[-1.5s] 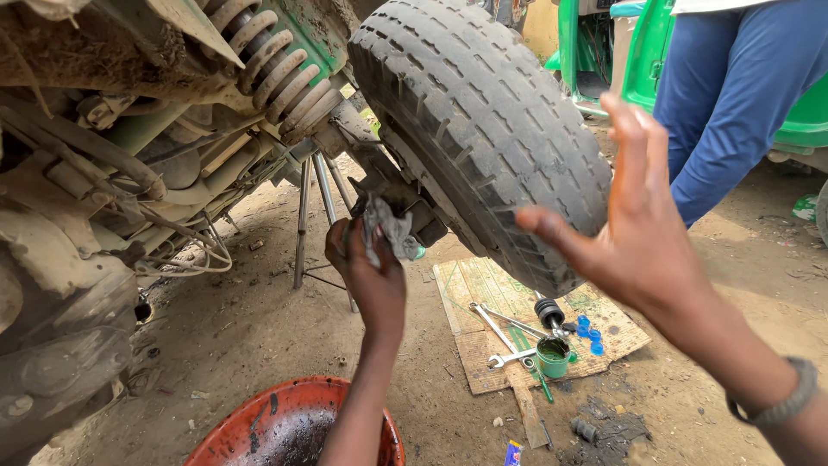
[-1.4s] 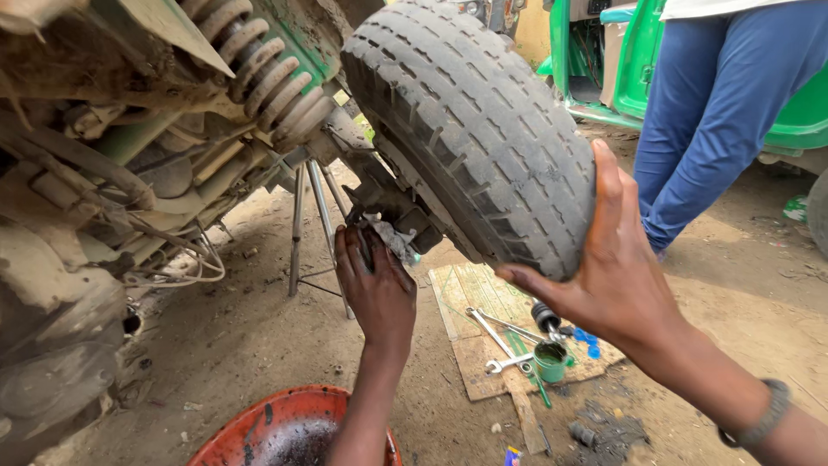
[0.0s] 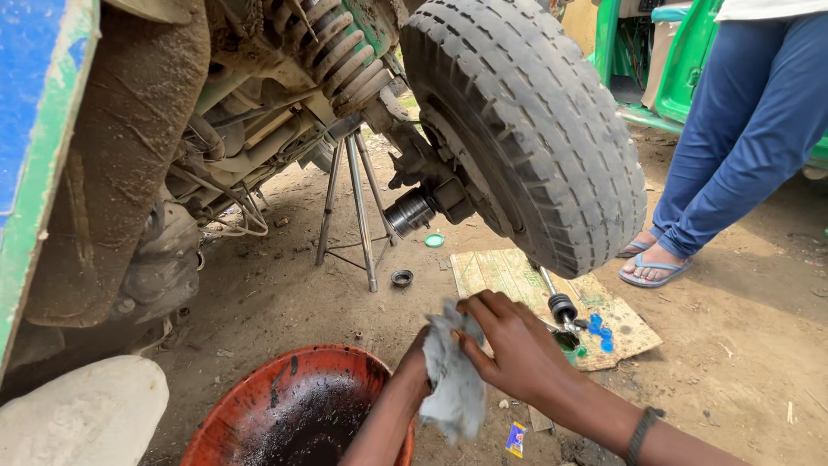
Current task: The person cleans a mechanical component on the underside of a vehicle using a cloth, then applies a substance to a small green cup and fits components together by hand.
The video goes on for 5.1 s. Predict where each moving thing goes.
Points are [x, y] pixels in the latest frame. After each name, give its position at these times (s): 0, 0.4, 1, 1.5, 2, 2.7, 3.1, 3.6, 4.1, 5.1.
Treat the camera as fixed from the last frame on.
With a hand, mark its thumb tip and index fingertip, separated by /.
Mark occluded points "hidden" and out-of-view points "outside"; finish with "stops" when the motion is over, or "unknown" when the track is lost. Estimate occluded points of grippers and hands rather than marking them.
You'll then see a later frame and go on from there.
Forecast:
grey cleaning cloth: [453, 373] [414, 350] [378, 285] [390, 265] [366, 304] [406, 273] [375, 288] [348, 314] [384, 253] [372, 251]
left hand: [441, 322]/[450, 316] [393, 313]/[382, 316] [371, 245]/[383, 247] [361, 230]/[376, 221] [347, 278]/[344, 265] [413, 245]/[412, 224] [366, 243]/[375, 237] [364, 271]/[359, 269] [355, 222]/[378, 222] [373, 237]/[370, 228]
right hand: [461, 343]/[460, 311] [427, 344]/[434, 309] [534, 250]/[563, 223] [524, 263]/[613, 229] [535, 281]/[616, 252] [572, 340]/[579, 327] [542, 374]/[541, 362] [555, 421]/[552, 399] [566, 433]/[564, 400] [547, 435]/[543, 406]

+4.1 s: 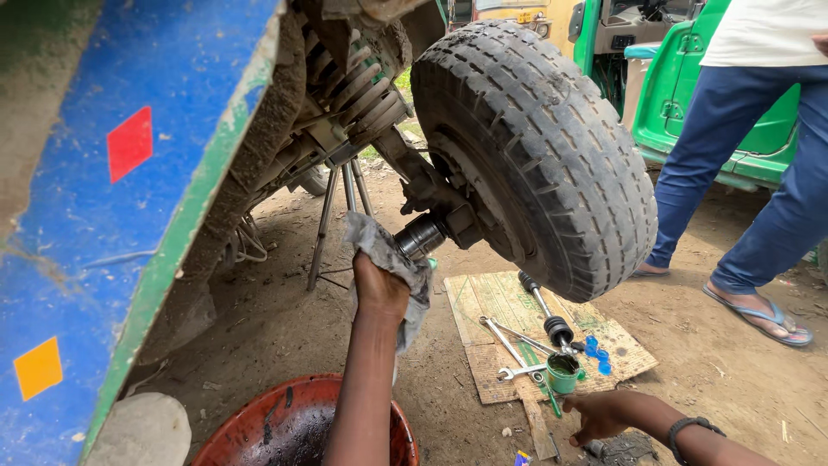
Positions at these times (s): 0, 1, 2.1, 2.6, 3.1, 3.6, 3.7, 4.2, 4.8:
grey cleaning cloth: [395, 265] [380, 263] [370, 357] [452, 290] [363, 302] [409, 262] [413, 273] [421, 274] [415, 294]
left hand: [366, 234]/[389, 234] [381, 249]/[378, 240] [369, 319]/[374, 312] [421, 251]/[433, 256] [367, 266]/[361, 261] [407, 264]/[402, 249] [409, 269]/[407, 254] [405, 247]/[408, 243] [407, 243]/[407, 231]
right hand: [575, 443]/[569, 410] [556, 446]/[549, 417] [554, 441]/[544, 413] [564, 454]/[557, 425] [484, 423]/[475, 396] [519, 431]/[517, 408] [519, 433]/[519, 412] [547, 436]/[535, 408] [509, 448]/[491, 418]

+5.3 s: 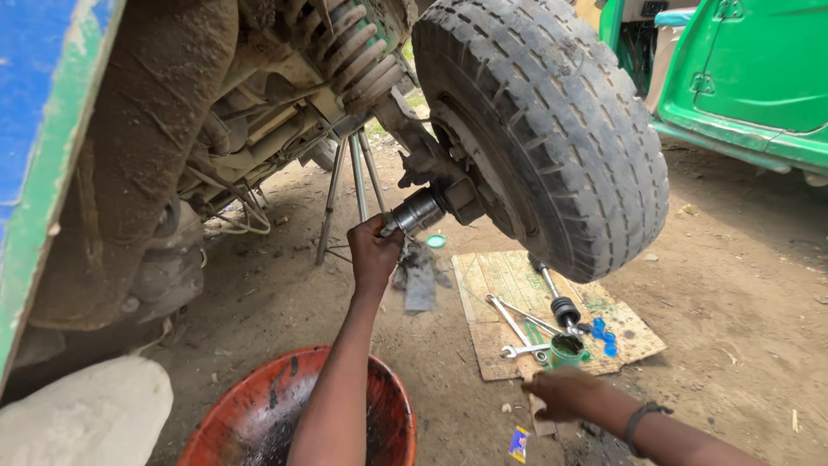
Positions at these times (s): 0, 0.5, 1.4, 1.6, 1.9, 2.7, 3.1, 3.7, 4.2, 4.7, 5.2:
grey cleaning cloth: [417, 274] [391, 279] [399, 215] [381, 217] [324, 280] [433, 264] [413, 267] [431, 271] [412, 293] [418, 288] [419, 278]
left hand: [395, 233]/[394, 231] [382, 245]/[383, 245] [347, 260]/[347, 259] [334, 286]/[332, 288] [327, 274]/[337, 271] [381, 221]/[389, 213] [412, 225]/[414, 215] [419, 215]/[420, 208] [414, 227]/[419, 229] [394, 223]/[396, 223] [385, 220]/[392, 225]
right hand: [534, 422]/[521, 390] [368, 306]/[382, 293] [424, 225]/[423, 205] [410, 222]/[408, 205] [346, 288]/[330, 273] [459, 319]/[456, 312] [501, 326]/[503, 321] [499, 334]/[504, 324] [485, 328]/[489, 318] [484, 330]/[487, 320] [482, 345]/[489, 334]

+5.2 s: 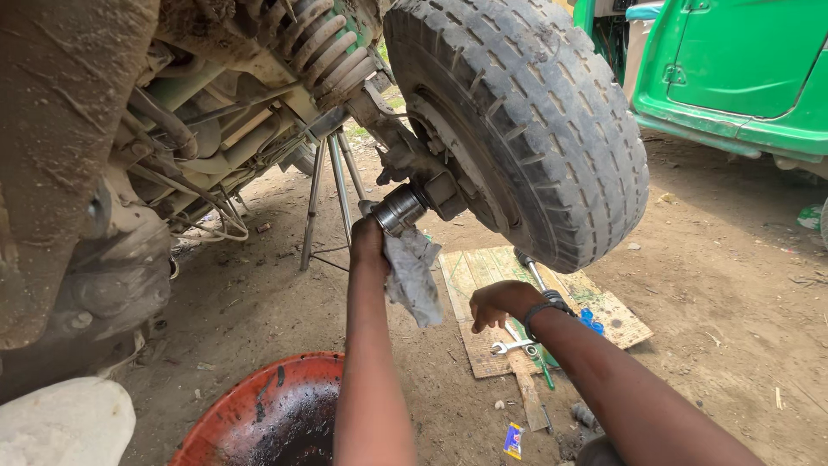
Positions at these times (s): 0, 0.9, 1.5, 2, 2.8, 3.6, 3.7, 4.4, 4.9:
grey cleaning cloth: [411, 269] [366, 304] [382, 320] [305, 286] [248, 295] [263, 274] [247, 271] [242, 294] [237, 270]
red oil basin: [291, 434] [291, 434] [287, 384] [328, 321] stops
left hand: [374, 211]/[382, 217] [350, 248]/[345, 255] [348, 286]/[329, 298] [292, 311]/[286, 310] [321, 297]/[280, 283] [292, 301]/[282, 286] [295, 316]/[286, 301] [298, 338]/[295, 327] [275, 340]/[274, 330]
right hand: [478, 335]/[484, 324] [405, 380]/[425, 389] [341, 352]/[332, 357] [321, 305]/[327, 282] [255, 332]/[255, 315] [237, 296]/[236, 278] [230, 297]/[229, 279] [226, 294]/[228, 270] [219, 288]/[222, 262]

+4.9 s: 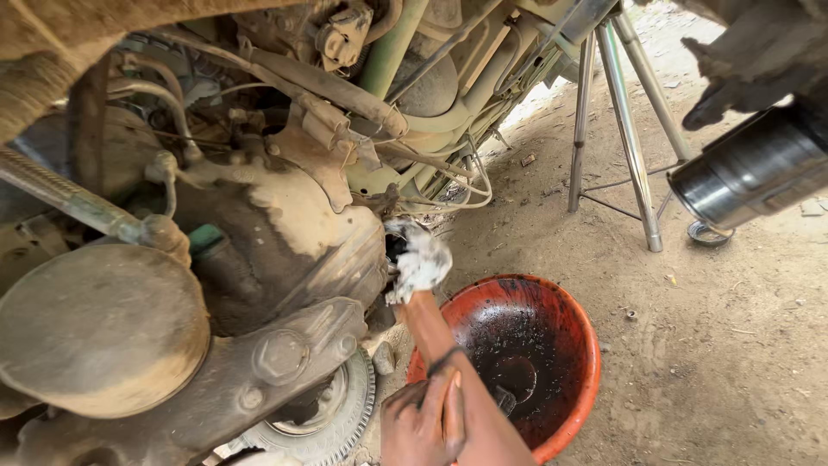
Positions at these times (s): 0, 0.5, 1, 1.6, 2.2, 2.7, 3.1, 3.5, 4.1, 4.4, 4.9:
grey cleaning cloth: [417, 260] [400, 278] [423, 289] [411, 298] [416, 274] [410, 296] [414, 269] [429, 292] [426, 285] [425, 293] [420, 292]
left hand: [451, 381]/[450, 367] [482, 383]/[477, 356] [487, 397]/[479, 374] [468, 376]/[460, 345] [455, 356]/[443, 329] [441, 367]/[424, 335] [428, 337]/[413, 318] [412, 338]/[390, 317] [429, 355]/[413, 332] [418, 356]/[403, 333] [427, 358]/[410, 332]
right hand: [395, 284]/[401, 248] [392, 282]/[398, 241] [432, 280]/[417, 256] [407, 284]/[400, 251] [420, 261]/[415, 244] [387, 278]/[386, 231] [408, 282]/[408, 260] [426, 297]/[418, 275] [413, 271]/[413, 262] [420, 279]/[424, 260] [407, 267]/[403, 245]

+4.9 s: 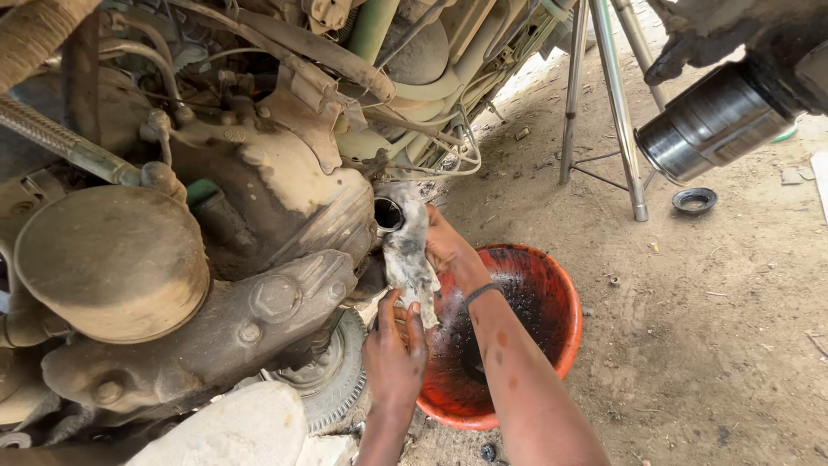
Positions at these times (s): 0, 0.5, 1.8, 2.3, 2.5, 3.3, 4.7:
grey cleaning cloth: [410, 255] [400, 254] [428, 305] [507, 302] [505, 277] [541, 288] [413, 260]
left hand: [415, 312]/[400, 289] [414, 313]/[399, 295] [377, 295]/[373, 286] [422, 273]/[409, 281] [498, 288]/[461, 273] [462, 244]/[482, 246] [423, 330]/[407, 309]
right hand: [398, 233]/[394, 213] [386, 207]/[384, 203] [488, 286]/[475, 265] [499, 243]/[493, 234] [500, 244]/[500, 233] [490, 287]/[481, 280] [406, 217]/[395, 216]

